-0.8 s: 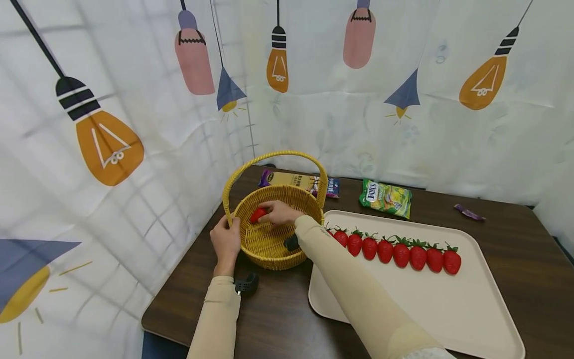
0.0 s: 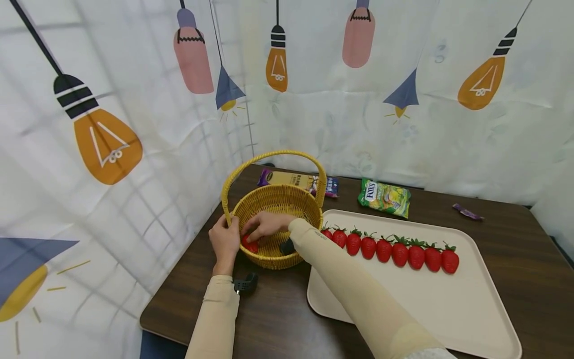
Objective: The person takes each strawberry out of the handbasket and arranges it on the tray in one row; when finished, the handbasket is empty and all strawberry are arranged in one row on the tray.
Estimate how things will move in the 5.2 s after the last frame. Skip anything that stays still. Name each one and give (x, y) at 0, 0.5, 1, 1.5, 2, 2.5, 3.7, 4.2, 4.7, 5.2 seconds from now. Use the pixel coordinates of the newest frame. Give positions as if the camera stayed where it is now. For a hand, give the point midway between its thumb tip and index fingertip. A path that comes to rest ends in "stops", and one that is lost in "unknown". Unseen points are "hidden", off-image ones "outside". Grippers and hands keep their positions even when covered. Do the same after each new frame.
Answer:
red strawberry with green leaves: (250, 244) (254, 247) (260, 246) (266, 235) (289, 232) (322, 229) (429, 239) (460, 248) (472, 256) (468, 263)
right hand: (234, 240) (239, 249) (242, 248) (250, 234) (276, 228) (312, 224) (423, 237) (457, 246) (467, 254) (466, 261)

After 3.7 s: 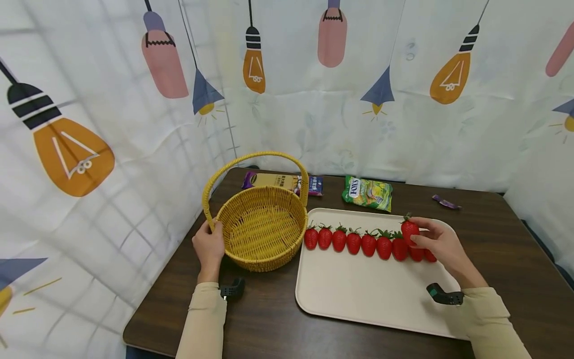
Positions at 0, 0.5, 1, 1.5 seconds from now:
red strawberry with green leaves: (410, 231) (440, 238) (451, 245) (448, 252)
right hand: (405, 229) (437, 236) (447, 242) (447, 250)

